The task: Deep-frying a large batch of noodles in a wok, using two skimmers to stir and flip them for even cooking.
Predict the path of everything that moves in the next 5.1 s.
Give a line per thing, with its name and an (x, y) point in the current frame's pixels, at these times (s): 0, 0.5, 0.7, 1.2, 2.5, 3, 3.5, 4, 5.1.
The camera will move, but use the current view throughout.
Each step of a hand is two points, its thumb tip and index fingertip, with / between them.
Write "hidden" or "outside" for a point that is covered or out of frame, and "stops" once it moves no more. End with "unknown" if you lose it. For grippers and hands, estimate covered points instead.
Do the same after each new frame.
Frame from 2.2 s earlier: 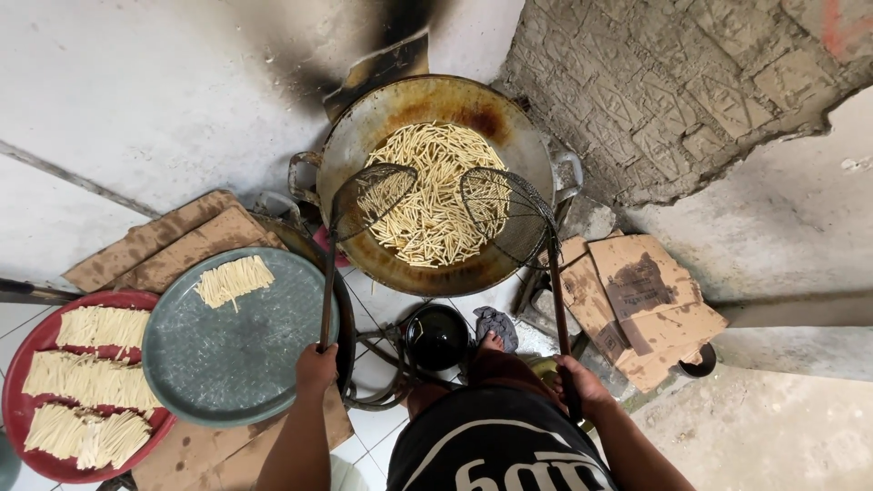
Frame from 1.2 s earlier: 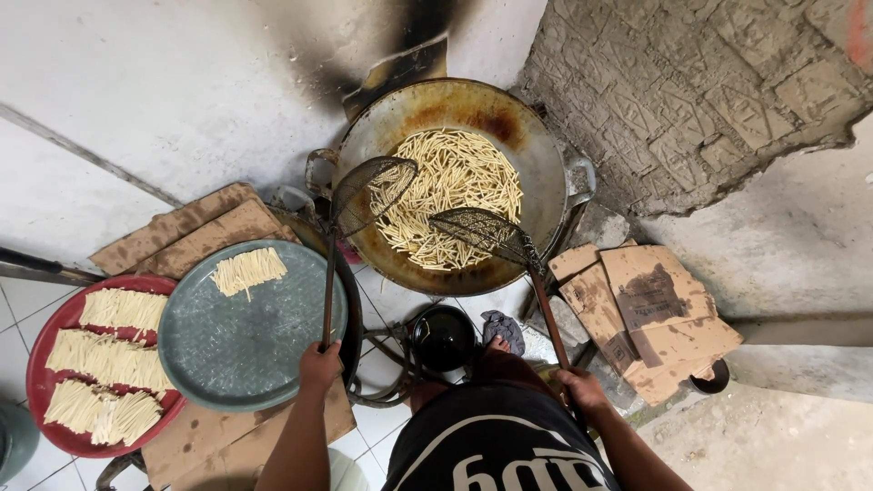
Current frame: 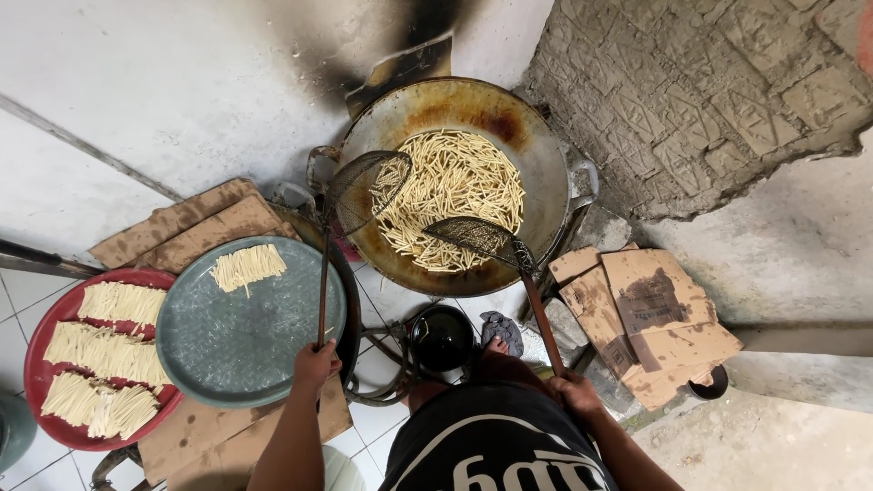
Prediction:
wire skimmer with dark reddish wooden handle: (522, 265) (519, 265) (518, 267) (519, 268) (509, 274) (499, 277) (496, 254) (533, 218) (514, 190)
left hand: (332, 339)/(330, 348) (332, 341)/(332, 347) (334, 343)/(330, 345) (338, 341)/(334, 348) (339, 344)/(336, 348) (338, 344)/(335, 348) (342, 335)/(331, 342) (342, 333)/(333, 346) (347, 327)/(351, 343)
right hand: (550, 378)/(545, 384) (550, 382)/(547, 381) (546, 384)/(547, 380) (548, 387)/(546, 382) (544, 385)/(546, 382) (548, 380)/(553, 384) (520, 343)/(535, 348) (541, 322)/(554, 323) (550, 291)/(552, 289)

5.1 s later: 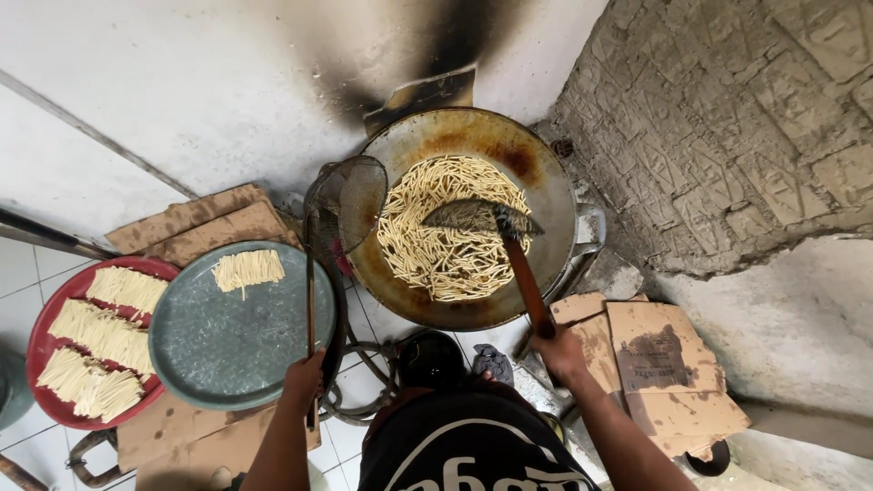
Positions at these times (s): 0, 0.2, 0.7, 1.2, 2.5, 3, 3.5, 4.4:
wire skimmer with dark reddish wooden handle: (507, 233) (496, 210) (468, 262) (510, 251) (537, 302) stops
batch of golden fried noodle sticks: (453, 228) (451, 228) (443, 230) (431, 233) stops
left hand: (323, 348)/(324, 364) (322, 347)/(321, 367) (307, 347)/(304, 363) (300, 352)/(302, 366) stops
right hand: (530, 343)/(534, 340) (503, 302)/(514, 297) (480, 366)/(499, 351) (481, 389)/(499, 388) (507, 435)/(508, 426) (514, 430)/(513, 427) (515, 432)/(514, 432) (507, 433)/(509, 442)

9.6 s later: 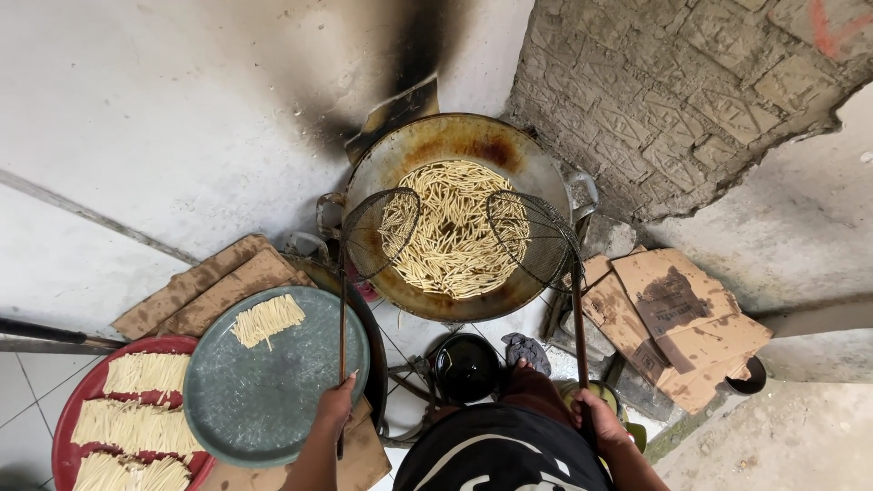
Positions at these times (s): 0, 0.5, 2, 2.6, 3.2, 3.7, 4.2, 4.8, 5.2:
wire skimmer with dark reddish wooden handle: (573, 266) (573, 265) (566, 267) (571, 266) (575, 263) (580, 266) (583, 263) stops

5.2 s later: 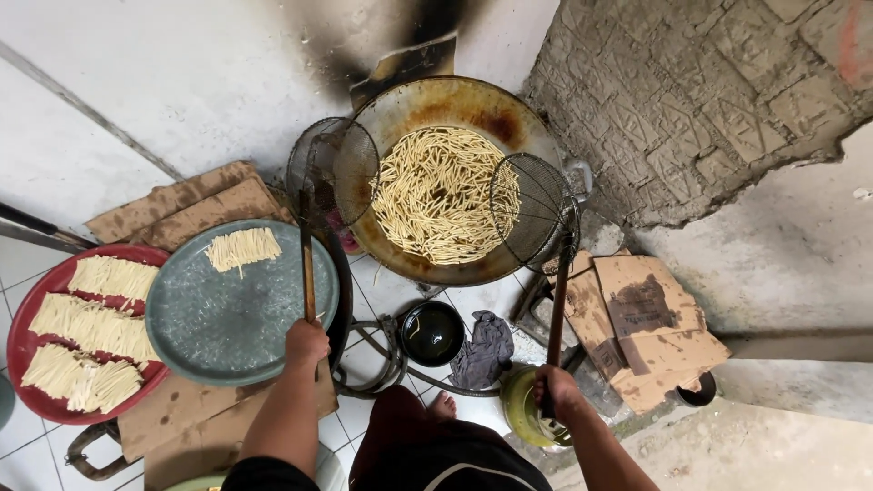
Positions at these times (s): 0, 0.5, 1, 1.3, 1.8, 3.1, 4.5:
wire skimmer with dark reddish wooden handle: (565, 241) (570, 245) (571, 246) (568, 242) (565, 243) (546, 126) (540, 142)
left hand: (315, 319)/(322, 328) (321, 318)/(327, 328) (321, 317)/(325, 326) (322, 317)/(325, 325) (315, 316)/(312, 323) (308, 326)/(300, 337) (311, 320)/(305, 332)
right hand: (537, 378)/(545, 378) (541, 374)/(544, 378) (541, 376)/(546, 380) (539, 375)/(543, 378) (535, 374)/(538, 376) (530, 200)/(534, 198) (563, 211)/(561, 206)

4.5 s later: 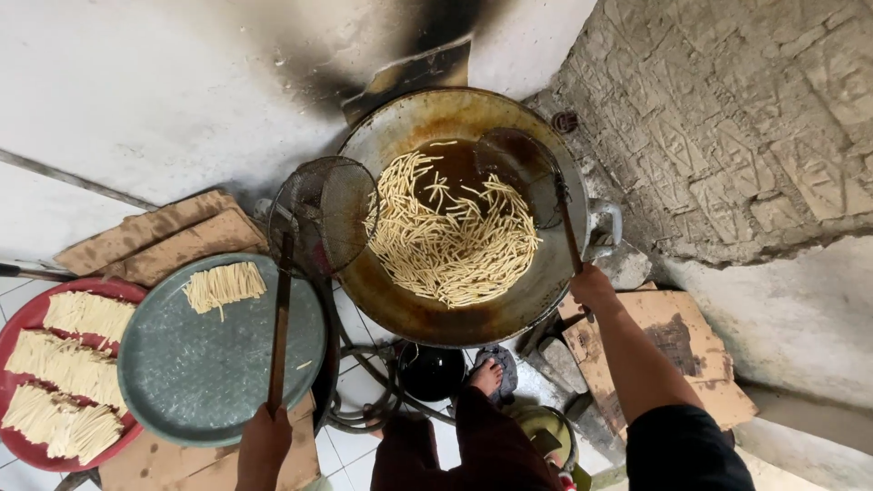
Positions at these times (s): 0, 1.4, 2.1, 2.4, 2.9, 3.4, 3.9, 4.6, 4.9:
wire skimmer with light brown wooden handle: (291, 259) (253, 267) (228, 281) (220, 279) (230, 276) (227, 269) (247, 271) (308, 264) (288, 262)
wire skimmer with dark reddish wooden handle: (558, 195) (428, 264) (442, 294) (426, 290) (416, 272) (447, 262) (456, 252) (434, 266) (433, 270)
batch of golden fried noodle sticks: (450, 240) (396, 238) (397, 251) (397, 245) (402, 259) (410, 255) (421, 249) (427, 246) (433, 241)
left hand: (281, 407)/(275, 414) (265, 421)/(273, 430) (260, 438)/(271, 452) (258, 438)/(271, 451) (264, 438)/(274, 453) (264, 437)/(277, 448) (268, 443)/(277, 462) (315, 391)/(324, 407) (298, 393)/(306, 397)
right hand: (578, 284)/(577, 272) (431, 380)/(439, 358) (452, 427)/(455, 398) (450, 430)/(456, 399) (489, 431)/(488, 387) (492, 425)/(496, 381) (511, 418)/(525, 382) (522, 415)/(525, 379) (538, 412)/(532, 376)

